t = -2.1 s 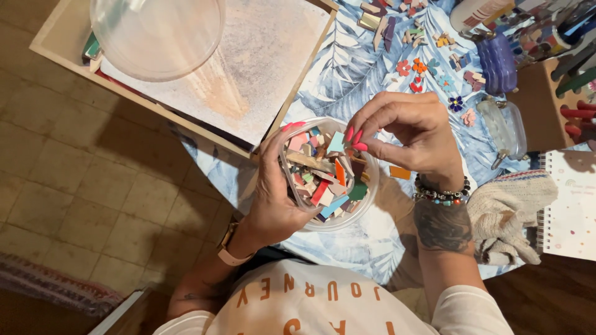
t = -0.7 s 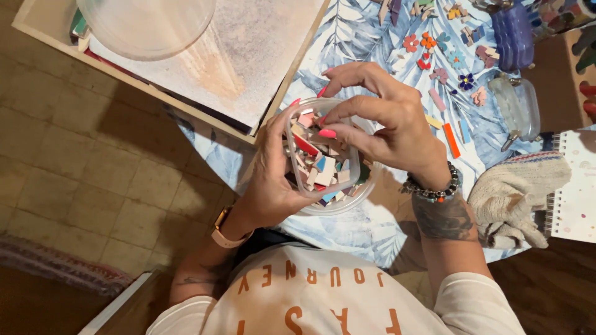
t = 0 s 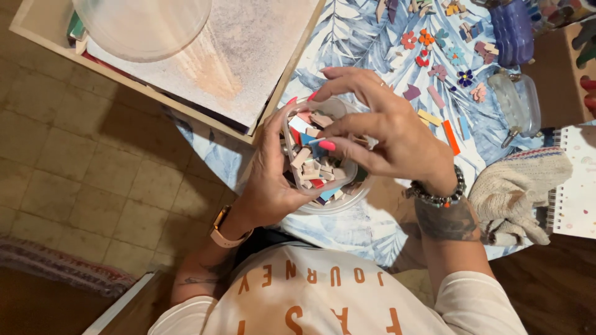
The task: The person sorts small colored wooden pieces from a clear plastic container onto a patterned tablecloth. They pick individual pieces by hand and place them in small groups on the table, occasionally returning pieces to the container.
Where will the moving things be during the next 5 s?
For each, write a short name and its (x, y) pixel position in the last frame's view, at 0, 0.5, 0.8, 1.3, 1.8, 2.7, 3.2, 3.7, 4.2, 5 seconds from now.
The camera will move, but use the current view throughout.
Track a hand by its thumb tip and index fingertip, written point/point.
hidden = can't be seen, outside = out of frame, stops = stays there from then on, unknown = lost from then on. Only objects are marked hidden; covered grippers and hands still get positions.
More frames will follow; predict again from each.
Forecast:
blue rectangular piece: (310, 140) (325, 140) (326, 136) (368, 104) (455, 66) (406, 108) (309, 126) (313, 125) (314, 127) (307, 124)
small light blue piece: hidden hidden hidden hidden hidden hidden hidden hidden (352, 137) (365, 191)
right hand: (331, 140)/(327, 137) (337, 129)/(328, 127) (335, 118)/(329, 127) (380, 82)/(371, 91) (469, 58)/(463, 74) (424, 97)/(414, 100) (355, 156)/(339, 145) (355, 159)/(350, 152) (357, 123)/(357, 130) (376, 192)/(375, 186)

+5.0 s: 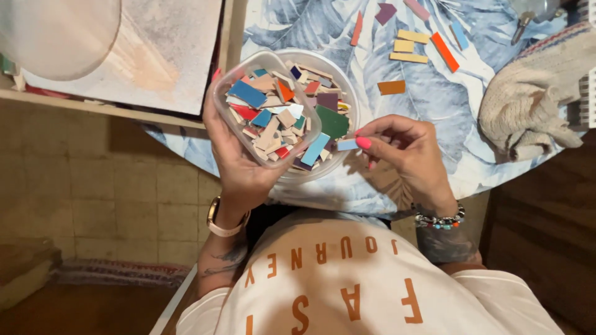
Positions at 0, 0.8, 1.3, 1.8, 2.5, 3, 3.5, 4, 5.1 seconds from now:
small square clear container: (266, 110) (269, 103) (279, 102) (282, 107) (267, 124) (273, 118) (269, 117) (268, 119) (270, 122)
blue rectangular piece: (248, 93) (252, 87) (261, 83) (266, 89) (248, 102) (254, 100) (245, 97) stops
small light blue piece: (347, 144) (488, 25) (478, 26) hidden hidden hidden hidden hidden hidden
left hand: (307, 149)/(221, 75) (310, 141)/(227, 65) (319, 139)/(241, 60) (319, 147)/(243, 66) (302, 152)/(223, 84) (307, 147)/(228, 77) (302, 152)/(223, 76) stops
right hand: (359, 142)/(357, 136) (504, 19)/(500, 18) (489, 23)/(485, 22) outside (296, 145)/(272, 137) (284, 114)/(271, 112) (264, 131)/(257, 121) (283, 101)/(266, 94) (280, 153)/(265, 135)

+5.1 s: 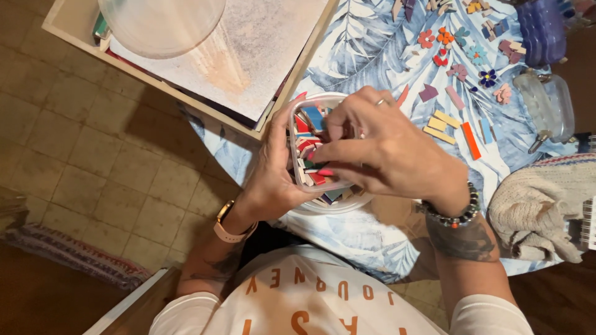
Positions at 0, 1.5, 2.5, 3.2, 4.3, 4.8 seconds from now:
small square clear container: (324, 146) (323, 145) (324, 146) (320, 148) (328, 164) (350, 158)
left hand: (341, 186)/(301, 96) (340, 184)/(299, 98) (341, 185)/(302, 99) (340, 185)/(301, 101) (317, 216)/(325, 109) (355, 209)/(336, 103)
right hand: (326, 176)/(316, 156) (357, 128)/(361, 122) (325, 154)/(315, 157) (334, 165)/(312, 150) (380, 125)/(373, 98) (423, 120)/(407, 92)

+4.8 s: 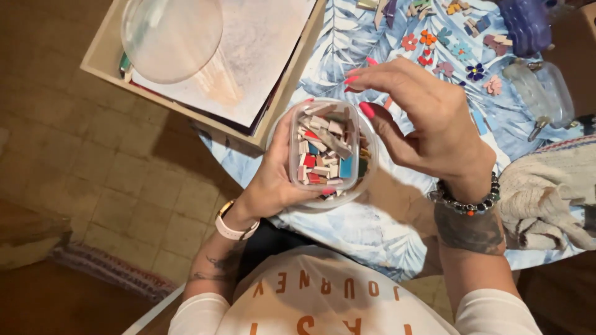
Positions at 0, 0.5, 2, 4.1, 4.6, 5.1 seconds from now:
small square clear container: (324, 146) (256, 141) (327, 120) hidden hidden hidden
round clear container: (324, 154) (324, 154) (324, 154) (318, 148) (319, 153) (326, 165)
long sky blue piece: hidden (333, 182) (338, 123) hidden hidden hidden
long mauve strip: hidden hidden hidden (319, 131) (315, 139) (326, 155)
left hand: (331, 190)/(310, 101) (294, 179)/(216, 108) (324, 181)/(271, 121) (299, 181)/(292, 153) (283, 192)/(245, 139) (293, 187)/(268, 140)
right hand: (374, 104)/(354, 81) (346, 182)/(338, 174) (323, 153)/(333, 70) unknown

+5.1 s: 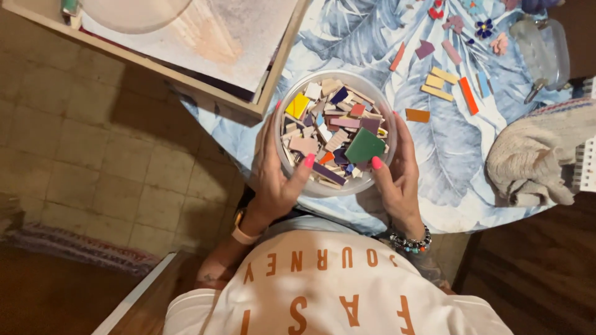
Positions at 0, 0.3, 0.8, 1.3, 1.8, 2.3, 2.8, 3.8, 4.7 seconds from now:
round clear container: (335, 133) (351, 139) (340, 132) (338, 129) (343, 128) (330, 134) (330, 131) (327, 133) (326, 135)
long mauve strip: (346, 123) (364, 133) (354, 127) (345, 137) (407, 100) (457, 71) (447, 68) (434, 61) (432, 59)
left hand: (311, 161)/(278, 107) (320, 167)/(305, 101) (306, 158)/(287, 101) (307, 155)/(285, 98) (311, 138)/(293, 135) (301, 151)/(274, 107) (297, 153)/(280, 110) (298, 151)/(273, 104) (299, 152)/(270, 104)
right hand: (376, 159)/(399, 115) (384, 169)/(414, 120) (418, 110)/(434, 93) (355, 130)/(357, 124) (372, 173)/(359, 166) (467, 70)/(477, 56) (458, 67)/(473, 55) (468, 61)/(470, 52) (491, 62)/(501, 50)

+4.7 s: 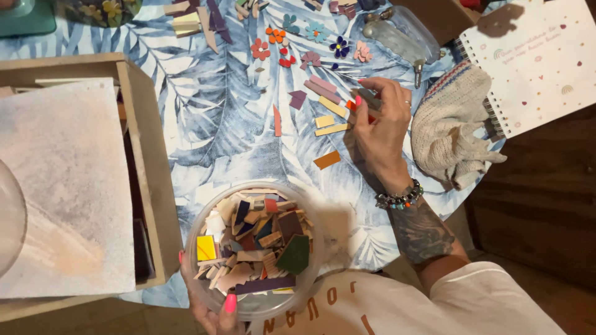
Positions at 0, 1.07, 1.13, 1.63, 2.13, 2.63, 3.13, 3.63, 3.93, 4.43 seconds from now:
round clear container: (252, 250) (252, 251) (252, 251) (274, 241) (246, 247) (242, 249) (241, 251) (241, 251) (245, 249) (252, 249)
long mauve strip: (323, 92) (323, 92) (323, 92) (323, 92) (323, 92) (323, 92) (321, 90) (319, 88) (317, 86) (312, 77)
short pink strip: (323, 84) (323, 84) (323, 84) (336, 78) (313, 91) (277, 104) stops
left hand: (232, 294)/(181, 254) (225, 292)/(180, 255) (227, 291)/(181, 254) (218, 267)/(200, 254) (218, 287)/(179, 256) (217, 287)/(177, 250) (216, 290)/(176, 251) (219, 291)/(176, 251) (223, 288)/(180, 248) (230, 288)/(191, 242)
right hand: (361, 97)/(363, 86) (342, 91)/(344, 83) (336, 93)/(337, 85) (341, 87)/(346, 76) (344, 69)/(337, 66) (313, 70)/(306, 64) (296, 72)/(290, 61) (297, 71)/(295, 59) (316, 94)/(320, 85) (313, 82)/(313, 65)

